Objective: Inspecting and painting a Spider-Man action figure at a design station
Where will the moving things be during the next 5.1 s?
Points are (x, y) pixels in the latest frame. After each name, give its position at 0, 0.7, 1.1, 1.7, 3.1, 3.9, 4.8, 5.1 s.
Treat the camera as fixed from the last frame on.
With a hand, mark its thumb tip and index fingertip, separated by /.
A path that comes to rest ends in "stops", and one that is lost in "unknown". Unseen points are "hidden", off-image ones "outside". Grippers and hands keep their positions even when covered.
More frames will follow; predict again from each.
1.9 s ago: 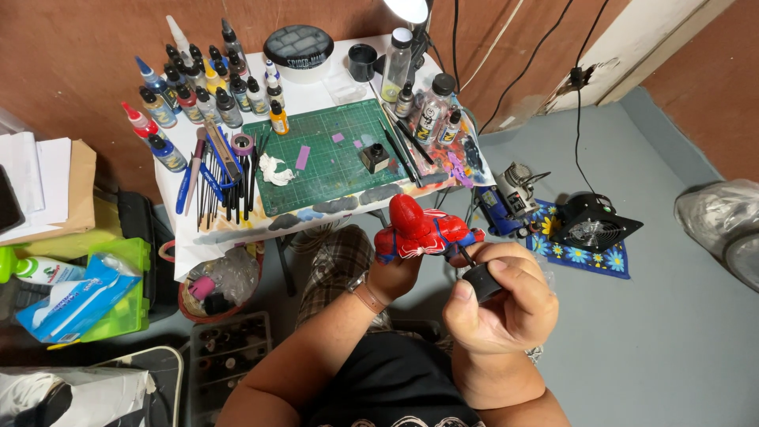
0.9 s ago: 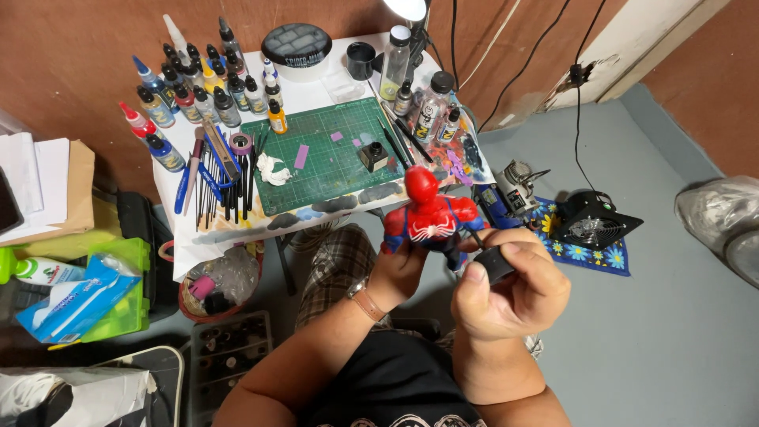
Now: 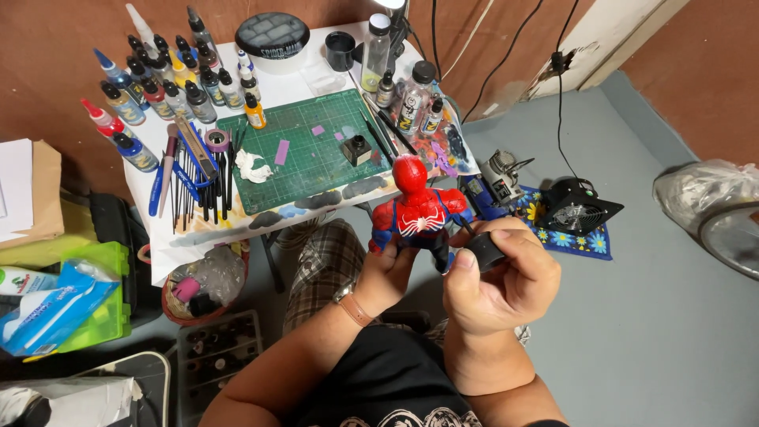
red and blue Spider-Man action figure: (416, 229) (418, 230) (419, 231) (418, 230) (437, 225) (437, 226) (434, 235) (433, 235)
black bottle cap with applicator brush: (483, 250) (481, 250) (481, 251) (480, 251) (505, 231) (504, 235) (508, 250) (506, 247)
right hand: (462, 248)/(495, 238) (460, 247)/(492, 239) (459, 248)/(491, 240) (460, 248)/(490, 240) (484, 228)/(518, 224) (485, 231)/(515, 226) (489, 250)/(521, 239) (484, 248)/(516, 238)

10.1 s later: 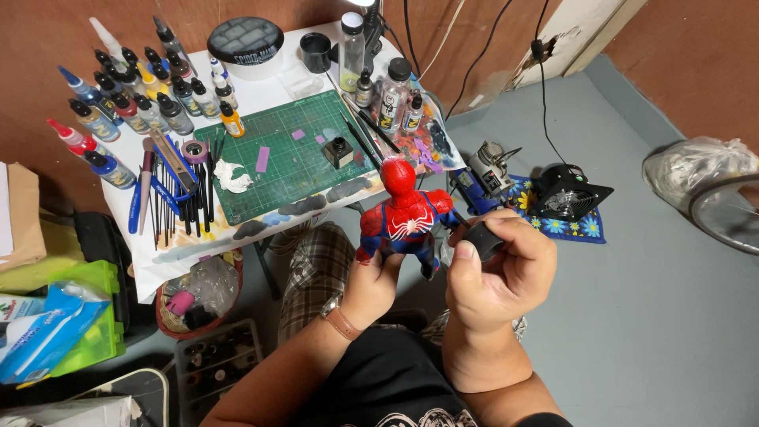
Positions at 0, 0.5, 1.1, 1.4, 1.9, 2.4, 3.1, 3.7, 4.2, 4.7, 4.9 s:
red and blue Spider-Man action figure: (408, 235) (408, 226) (409, 228) (410, 228) (410, 228) (409, 229) (397, 212) (387, 206) (401, 219) stops
black bottle cap with applicator brush: (482, 240) (481, 225) (479, 224) (478, 228) (479, 230) (477, 233) (508, 249) (504, 240) (482, 226) stops
left hand: (400, 243)/(400, 229) (404, 251)/(404, 253) (400, 246)/(406, 245) (400, 247)/(405, 245) (402, 247)/(403, 245) (401, 244)/(404, 241) (403, 246)/(403, 237) (394, 253)/(391, 244) (391, 255)/(387, 246) (384, 255)/(377, 243) (385, 250)/(376, 235)
right hand: (460, 238)/(488, 230) (464, 225)/(494, 214) (466, 223)/(494, 213) (465, 225)/(493, 215) (462, 229)/(492, 218) (457, 230)/(487, 220) (491, 256)/(518, 236) (487, 242)/(516, 228) (463, 229)/(490, 214) stops

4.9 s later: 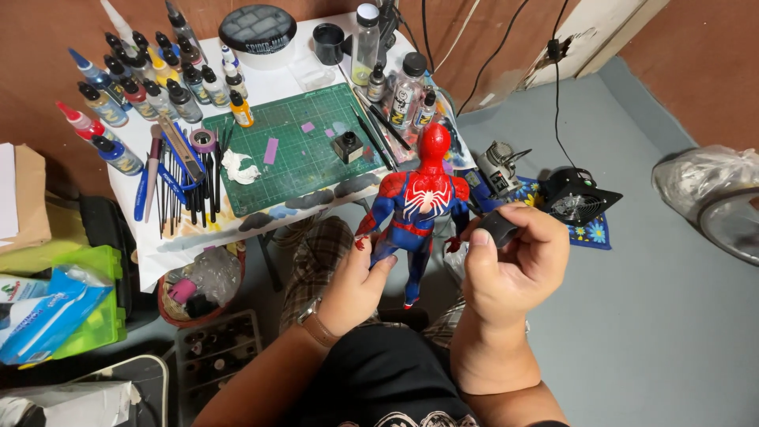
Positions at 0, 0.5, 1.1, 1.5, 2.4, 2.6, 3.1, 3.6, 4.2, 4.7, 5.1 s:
red and blue Spider-Man action figure: (414, 224) (415, 226) (417, 226) (416, 224) (430, 229) (430, 229) (426, 228) (294, 205) (304, 214) (303, 215) (326, 235)
black bottle cap with applicator brush: (497, 228) (496, 228) (522, 246) (547, 279) (533, 276) (530, 279) (560, 273) (407, 151) (355, 138) (366, 130) (431, 175)
left hand: (396, 251)/(387, 235) (390, 257)/(382, 234) (392, 258)/(383, 233) (391, 258)/(380, 233) (392, 267)/(382, 243) (392, 267)/(382, 243) (391, 265)/(382, 243) (306, 246)/(311, 240) (299, 256)/(300, 254) (299, 258)/(304, 255) (306, 277)/(296, 280)
right hand: (481, 228)/(511, 218) (482, 227)/(511, 217) (508, 252)/(536, 234) (536, 298)/(578, 285) (527, 295)/(566, 284) (522, 298)/(560, 286) (551, 294)/(588, 279) (403, 155)/(410, 135) (350, 146)/(345, 128) (362, 138)/(361, 119) (426, 188)/(434, 157)

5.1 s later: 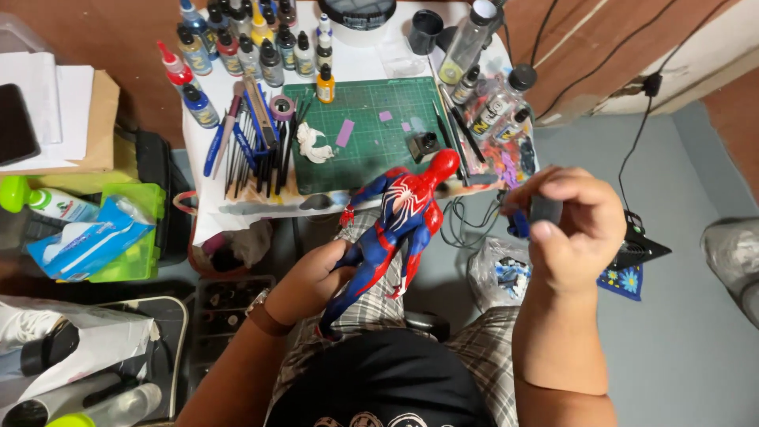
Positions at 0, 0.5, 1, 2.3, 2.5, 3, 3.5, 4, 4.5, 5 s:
red and blue Spider-Man action figure: (387, 234) (411, 272) (412, 270) (415, 268) stops
black bottle cap with applicator brush: (543, 211) (552, 290) (562, 319) (553, 321) (548, 321) (538, 323) (533, 322) (526, 320) stops
left hand: (358, 271)/(347, 272) (366, 293)/(353, 293) (364, 294)/(351, 293) (364, 288)/(364, 273) (365, 287)/(364, 273) (367, 286)/(366, 265) stops
right hand: (536, 224)/(549, 192) (549, 308)/(547, 275) (558, 335)/(571, 305) (542, 334)/(568, 310) (535, 334)/(560, 311) (520, 335)/(549, 313) (513, 327)/(542, 310) (504, 325)/(535, 308) stops

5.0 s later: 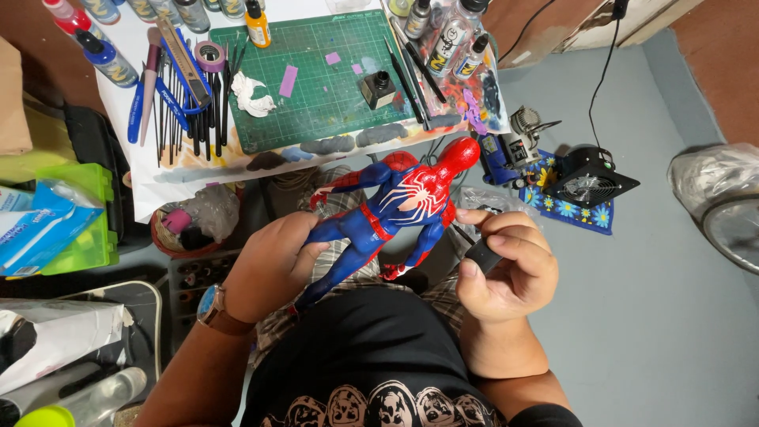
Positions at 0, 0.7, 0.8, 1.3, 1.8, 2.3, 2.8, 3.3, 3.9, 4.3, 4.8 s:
black bottle cap with applicator brush: (482, 255) (486, 260) (485, 260) (488, 248) (498, 265) (490, 262) stops
left hand: (324, 242)/(319, 220) (325, 242)/(320, 222) (325, 243)/(320, 221) (330, 250)/(330, 233) (332, 242)/(327, 222) (324, 240)/(315, 218) stops
right hand: (460, 263)/(490, 243) (464, 269)/(493, 248) (463, 268)/(493, 247) (470, 252)/(498, 235) (477, 274)/(505, 252) (471, 270)/(497, 249) stops

